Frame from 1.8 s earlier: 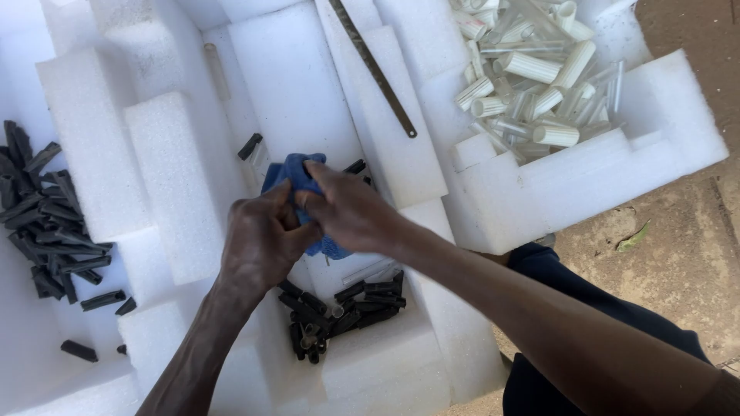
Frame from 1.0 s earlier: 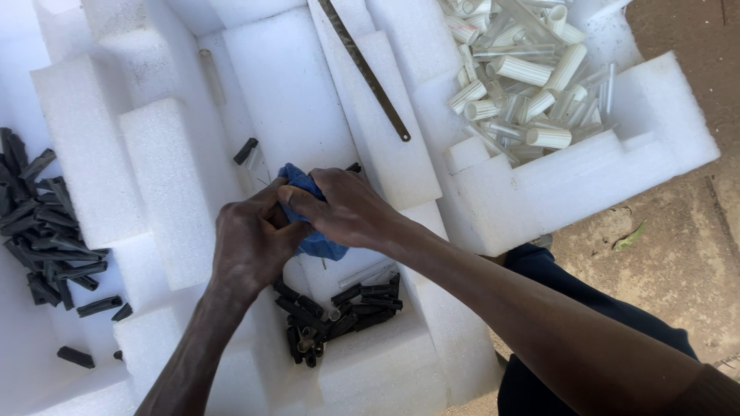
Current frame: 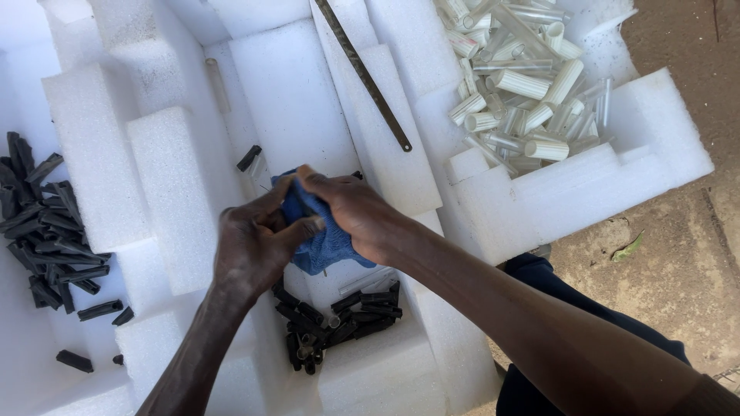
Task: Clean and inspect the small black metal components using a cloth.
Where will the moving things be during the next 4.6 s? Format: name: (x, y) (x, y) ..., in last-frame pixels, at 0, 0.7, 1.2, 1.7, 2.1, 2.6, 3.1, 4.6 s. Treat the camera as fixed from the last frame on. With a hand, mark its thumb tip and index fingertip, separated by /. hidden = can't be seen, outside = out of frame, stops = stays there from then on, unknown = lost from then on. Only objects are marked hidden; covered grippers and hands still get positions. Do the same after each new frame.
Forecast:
blue cloth: (317, 231) (319, 226) (318, 234) (314, 217) (322, 197) (318, 199) (319, 203) (319, 229)
short black tube: hidden (308, 203) (291, 197) (104, 217) hidden hidden hidden hidden
left hand: (323, 223)/(301, 181) (326, 224)/(298, 176) (316, 215)/(287, 173) (11, 172)/(45, 199) (249, 223)/(260, 208) (342, 292)/(342, 302) (352, 307)/(341, 305) (315, 219)/(298, 181)
right hand: (290, 167)/(305, 208) (283, 161)/(296, 205) (290, 163)/(301, 207) (316, 150)/(319, 190) (329, 130)/(316, 157) (311, 132)/(321, 173) (310, 133)/(321, 177) (286, 192)/(314, 221)

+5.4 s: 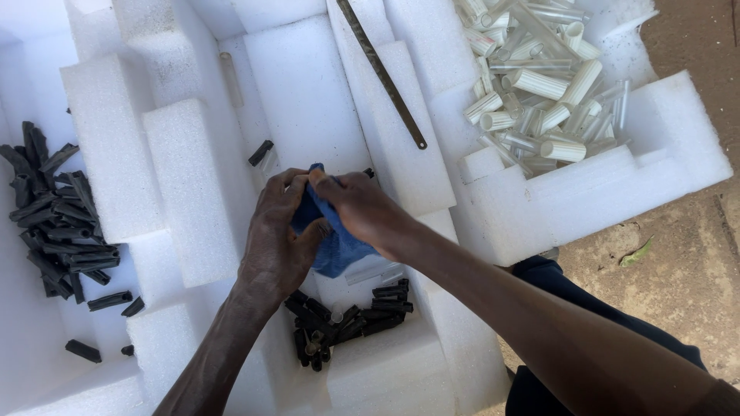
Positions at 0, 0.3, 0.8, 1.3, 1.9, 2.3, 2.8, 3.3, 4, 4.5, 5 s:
blue cloth: (332, 231) (335, 227) (331, 226) (330, 226) (335, 203) (334, 199) (328, 200) (326, 201) (326, 224) (328, 222) (332, 223)
short black tube: hidden (316, 189) (304, 189) (297, 182) hidden hidden hidden hidden hidden hidden hidden
short black tube: hidden hidden hidden hidden hidden hidden hidden (276, 184) (298, 188) (300, 181) (312, 188)
left hand: (333, 216)/(315, 176) (335, 208)/(308, 160) (321, 213)/(307, 169) (317, 197)/(290, 153) outside/(99, 180) (370, 303)/(362, 312) (352, 311)/(329, 313) (275, 192)/(267, 166) (309, 214)/(300, 166) (313, 207)/(301, 165) (321, 215)/(313, 166)
right hand: (314, 176)/(317, 216) (305, 149)/(304, 192) (313, 165)/(318, 213) (300, 154)/(311, 200) (339, 133)/(327, 164) (340, 129)/(327, 151) (330, 127)/(336, 173) (327, 139)/(336, 187) (291, 164)/(305, 219) (302, 157)/(307, 207) (300, 159)/(320, 203)

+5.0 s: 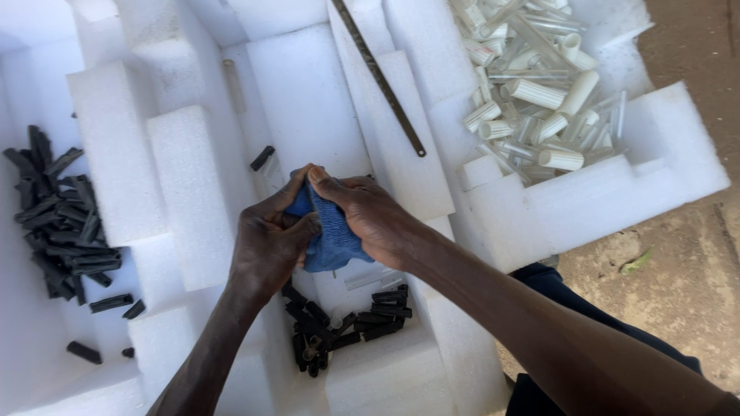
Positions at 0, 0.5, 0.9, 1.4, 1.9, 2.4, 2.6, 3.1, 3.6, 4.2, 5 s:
blue cloth: (330, 229) (339, 236) (327, 225) (326, 229) (330, 215) (331, 212) (332, 211) (342, 208) (308, 240) (307, 260) (314, 271)
short black tube: (311, 194) (316, 200) (310, 195) (301, 188) (2, 193) hidden hidden hidden hidden hidden hidden
long black tube: (309, 321) (309, 321) (309, 321) (309, 321) (309, 321) (308, 291) (308, 279) (308, 250) (295, 225) (279, 195) (271, 191)
left hand: (319, 221)/(312, 172) (330, 225)/(321, 177) (328, 221)/(316, 174) (307, 216)/(297, 167) (21, 210)/(20, 178) (310, 330)/(320, 322) (325, 320)/(326, 332) (317, 224)/(322, 222) (290, 187)/(303, 197) (265, 174)/(284, 179) (270, 182)/(293, 184)
right hand: (299, 165)/(318, 209) (324, 161)/(326, 213) (314, 175)/(327, 217) (311, 172)/(329, 219) (329, 159)/(357, 192) (335, 148)/(365, 184) (334, 148)/(360, 184) (343, 143)/(348, 186) (290, 212)/(308, 195) (295, 204)/(295, 240) (287, 226)/(307, 251)

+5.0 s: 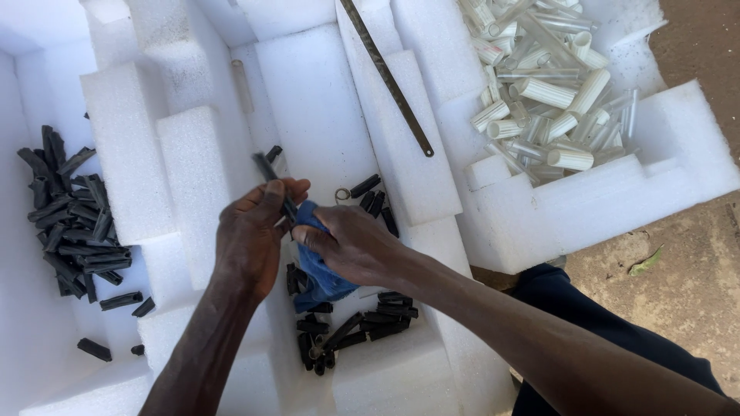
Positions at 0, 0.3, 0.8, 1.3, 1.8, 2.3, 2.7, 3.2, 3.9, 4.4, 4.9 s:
blue cloth: (320, 268) (338, 210) (327, 210) (332, 232) (334, 205) (347, 181) (346, 188) (342, 200) (331, 225) (344, 230) (352, 228)
long black tube: (277, 188) (282, 191) (328, 230) (225, 210) (77, 181) (115, 244) stops
medium black tube: (343, 330) (343, 330) (343, 330) (343, 330) (343, 330) (320, 277) (300, 233) (274, 177) hidden hidden (333, 212)
left hand: (276, 179)/(299, 182) (276, 185)/(301, 179) (339, 230)/(355, 232) (327, 221)/(319, 234) (124, 159)/(135, 162) (353, 324)/(346, 317) (338, 325)/(342, 323) (293, 191)/(299, 186) (327, 220)/(341, 237) (330, 219)/(344, 228) (347, 231)/(329, 206)
right hand: (293, 223)/(313, 249) (352, 132)/(347, 175) (310, 182)/(328, 216) (309, 189)/(344, 216) (347, 133)/(345, 156) (360, 111)/(361, 143) (360, 118)/(346, 138) (351, 132)/(330, 151) (306, 182)/(319, 221) (311, 189)/(311, 211) (325, 161)/(335, 195)

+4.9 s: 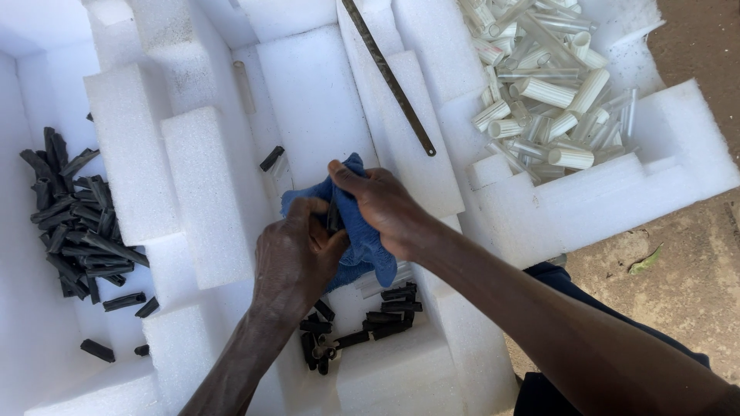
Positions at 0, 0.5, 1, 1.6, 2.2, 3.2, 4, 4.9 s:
blue cloth: (353, 231) (336, 249) (335, 249) (340, 234) (350, 203) (352, 162) (335, 204) (346, 216)
medium black tube: (333, 216) (304, 191) (298, 194) (298, 187) (72, 152) hidden hidden hidden
short black tube: hidden hidden hidden hidden (312, 275) hidden (310, 206) hidden
left hand: (347, 234)/(329, 210) (328, 239)/(302, 160) (326, 238)/(301, 169) (309, 200)/(287, 179) (88, 184)/(95, 185) (305, 279)/(306, 287) (295, 188)/(314, 203) (352, 234)/(333, 186)
right hand: (325, 165)/(335, 199) (296, 215)/(323, 240) (291, 212)/(316, 241) (303, 165)/(327, 215) (353, 127)/(367, 163) (360, 101)/(375, 139) (320, 158)/(323, 209) (321, 172)/(332, 209)

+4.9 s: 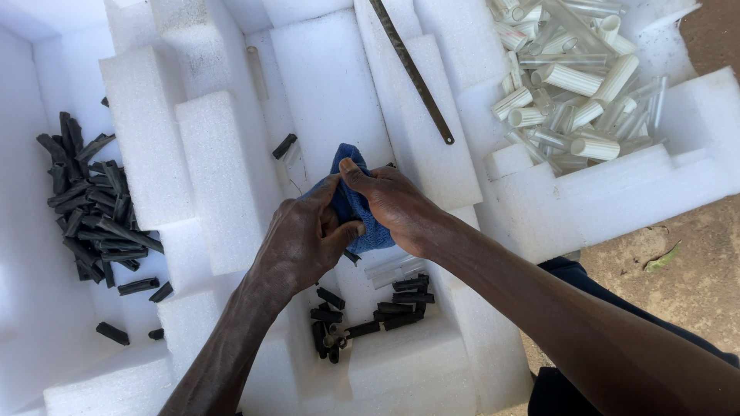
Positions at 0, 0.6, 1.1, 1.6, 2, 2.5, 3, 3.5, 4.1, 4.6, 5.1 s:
blue cloth: (356, 208) (355, 211) (354, 223) (360, 235) (355, 220) (360, 216) (349, 212) (353, 211) (362, 204) (364, 195) (362, 201)
short black tube: hidden hidden (320, 179) (337, 190) (334, 180) (340, 198) (337, 192) (335, 187) (90, 151) hidden hidden
left hand: (362, 226)/(343, 178) (363, 227)/(338, 179) (344, 219)/(317, 171) (354, 218)/(329, 173) (354, 213)/(330, 160) (363, 228)/(341, 172) (352, 227)/(340, 183) (361, 213)/(338, 163) (28, 159)/(132, 152) (378, 287)/(380, 292) (382, 320)/(373, 317)
right hand: (331, 163)/(342, 201) (337, 160)/(352, 210) (324, 175)/(336, 214) (335, 153)/(343, 197) (338, 146)/(334, 188) (334, 161)/(347, 208) (326, 176)/(346, 210) (335, 154)/(348, 205) (357, 141)/(382, 180) (358, 121)/(373, 165) (357, 128)/(369, 172)

